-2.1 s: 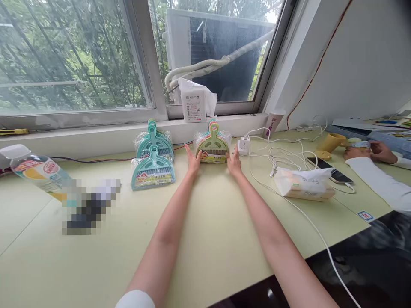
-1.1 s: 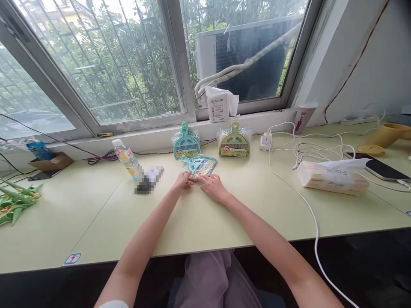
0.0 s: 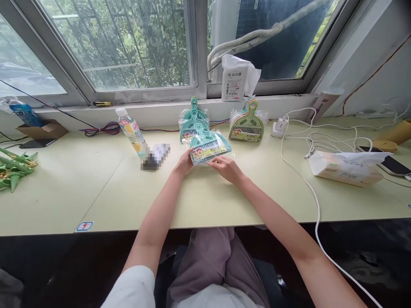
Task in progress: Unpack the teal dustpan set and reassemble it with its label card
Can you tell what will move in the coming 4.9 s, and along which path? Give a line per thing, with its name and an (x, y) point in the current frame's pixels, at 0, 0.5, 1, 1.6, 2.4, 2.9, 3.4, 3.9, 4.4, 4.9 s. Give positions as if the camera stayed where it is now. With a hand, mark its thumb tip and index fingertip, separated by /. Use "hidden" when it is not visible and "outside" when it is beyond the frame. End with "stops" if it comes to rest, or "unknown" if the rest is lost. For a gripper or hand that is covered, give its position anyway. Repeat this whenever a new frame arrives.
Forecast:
teal dustpan: (209, 145) (206, 142) (213, 147) (211, 150) (218, 147) (213, 147) (209, 154) (220, 167) (220, 168) (219, 161)
small teal hand brush: (208, 144) (206, 140) (212, 146) (210, 148) (218, 146) (213, 146) (209, 154) (217, 165) (220, 163) (251, 154)
colorful label card: (211, 152) (210, 148) (218, 155) (220, 155) (231, 150) (227, 151) (271, 147) (282, 151) stops
clear plastic bag: (210, 147) (207, 144) (213, 149) (211, 145) (196, 150) (179, 155) stops
left hand: (194, 147)/(200, 147) (196, 150)/(200, 146) (203, 159)/(208, 152) (188, 142)/(192, 146) unknown
right hand: (212, 164)/(207, 166) (215, 154)/(212, 152) (222, 152)/(222, 151) (219, 153)/(221, 149) (228, 149)/(230, 142) (224, 152)/(224, 148) (267, 146)/(286, 141) (223, 155)/(222, 157) (227, 154)/(226, 162) (249, 141)/(242, 154)

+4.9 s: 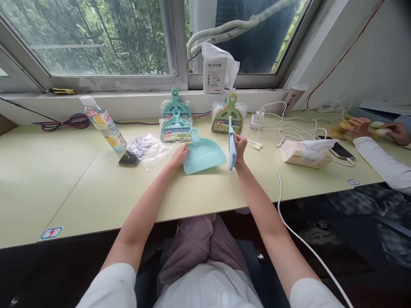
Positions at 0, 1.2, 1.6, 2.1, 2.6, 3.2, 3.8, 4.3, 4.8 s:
teal dustpan: (203, 155) (192, 166) (192, 166) (192, 166) (193, 166) (210, 159) (218, 157) stops
small teal hand brush: (232, 145) (220, 162) (224, 159) (224, 159) (224, 162) (219, 155) (218, 156) (217, 156) (216, 160)
left hand: (189, 149)/(192, 145) (180, 146)/(177, 154) (164, 139)/(166, 149) (163, 136)/(167, 145) (188, 152)/(184, 156) (194, 151)/(191, 159) (192, 154)/(201, 153) (195, 157)/(204, 156) (192, 154)/(199, 154)
right hand: (230, 134)/(224, 146) (219, 147)/(221, 150) (263, 134)/(256, 137) (258, 131)/(250, 136) (215, 156)/(216, 155) (217, 147)/(219, 144) (209, 156)/(206, 150) stops

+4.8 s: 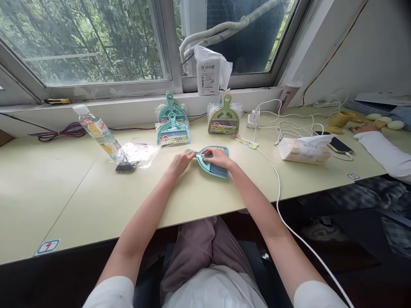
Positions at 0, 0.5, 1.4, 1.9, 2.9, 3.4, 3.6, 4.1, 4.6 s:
teal dustpan: (213, 161) (197, 171) (181, 141) (177, 141) (178, 142) (178, 142) (179, 142) (186, 144) (197, 142)
small teal hand brush: (214, 162) (197, 170) (181, 141) (178, 141) (179, 143) (179, 143) (179, 143) (186, 144) (196, 141)
colorful label card: (247, 142) (247, 142) (216, 147) (180, 191) (186, 177) (192, 176) (194, 174) (201, 148) (202, 148)
left hand: (189, 157)/(196, 157) (185, 146)/(188, 142) (172, 142)/(174, 143) (167, 140)/(169, 142) (170, 143)/(170, 143) (171, 144)/(171, 143) (171, 144)/(171, 143) (185, 146)/(182, 145) (198, 153)/(193, 147)
right hand: (205, 160)/(202, 155) (199, 156)/(199, 160) (211, 158)/(210, 150) (188, 175)/(181, 161) (194, 178)/(188, 172) (204, 174)/(195, 168) (205, 175)/(199, 169) (200, 150)/(201, 152) (196, 153)/(203, 158)

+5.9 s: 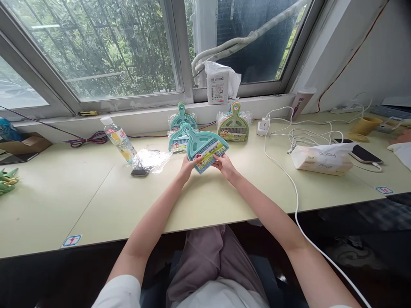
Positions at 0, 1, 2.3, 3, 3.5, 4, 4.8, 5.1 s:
teal dustpan: (205, 149) (210, 147) (209, 158) (211, 157) (209, 155) (204, 154) (206, 151) (203, 149)
small teal hand brush: (205, 148) (208, 146) (208, 156) (209, 155) (208, 154) (203, 152) (205, 150) (202, 147)
clear plastic bag: (153, 160) (153, 160) (167, 158) (174, 149) (183, 143) (184, 137) (193, 136) (193, 137)
left hand: (203, 157)/(201, 152) (193, 148)/(196, 149) (179, 161)/(181, 155) (175, 154)/(181, 150) (184, 154)/(191, 148) (179, 150)/(183, 147) (195, 152)/(194, 147) (183, 146)/(171, 142)

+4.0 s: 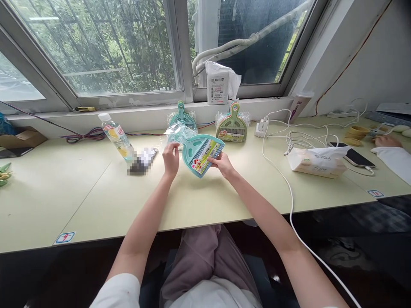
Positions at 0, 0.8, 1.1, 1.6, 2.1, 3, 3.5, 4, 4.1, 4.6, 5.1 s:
teal dustpan: (202, 153) (204, 151) (201, 148) (208, 142) (208, 142) (209, 141) (213, 144) (215, 141) (221, 139) (213, 144) (214, 145)
small teal hand brush: (201, 151) (203, 149) (200, 146) (207, 141) (207, 141) (209, 141) (213, 143) (214, 141) (220, 139) (213, 143) (213, 144)
colorful label card: (208, 158) (208, 156) (205, 155) (212, 151) (211, 153) (213, 152) (217, 155) (218, 152) (224, 151) (217, 155) (217, 155)
clear plastic bag: (182, 136) (191, 135) (192, 136) (207, 136) (208, 138) (207, 139) (211, 144) (214, 143) (220, 142) (213, 147) (213, 148)
left hand: (177, 148)/(181, 146) (193, 152)/(192, 147) (181, 145)/(169, 140) (201, 152)/(199, 144) (200, 152)/(196, 144) (202, 154)/(198, 146) (206, 156)/(203, 148) (211, 160)/(207, 149) (218, 164)/(216, 156) (207, 157)/(201, 147) (208, 158)/(206, 154)
right hand: (206, 158)/(210, 153) (204, 157)/(210, 154) (205, 156)/(209, 153) (212, 151)/(215, 149) (219, 146)/(219, 146) (218, 149)/(217, 147) (218, 149)/(220, 149) (219, 150)/(221, 146) (223, 148)/(226, 143) (217, 151)/(221, 147) (218, 151)/(221, 147)

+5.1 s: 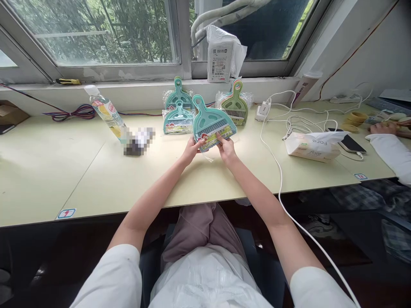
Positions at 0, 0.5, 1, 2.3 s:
teal dustpan: (212, 126) (204, 124) (197, 129) (205, 125)
small teal hand brush: (211, 125) (203, 124) (196, 126) (205, 125)
colorful label card: (215, 137) (207, 135) (198, 136) (205, 137)
clear plastic bag: (212, 128) (204, 126) (197, 130) (204, 127)
left hand: (206, 140)/(203, 135) (198, 137)/(195, 129) (187, 139)/(189, 135) (194, 138)/(191, 132)
right hand: (217, 133)/(219, 129) (221, 129)/(218, 134) (217, 134)/(213, 128) (219, 131)/(228, 120)

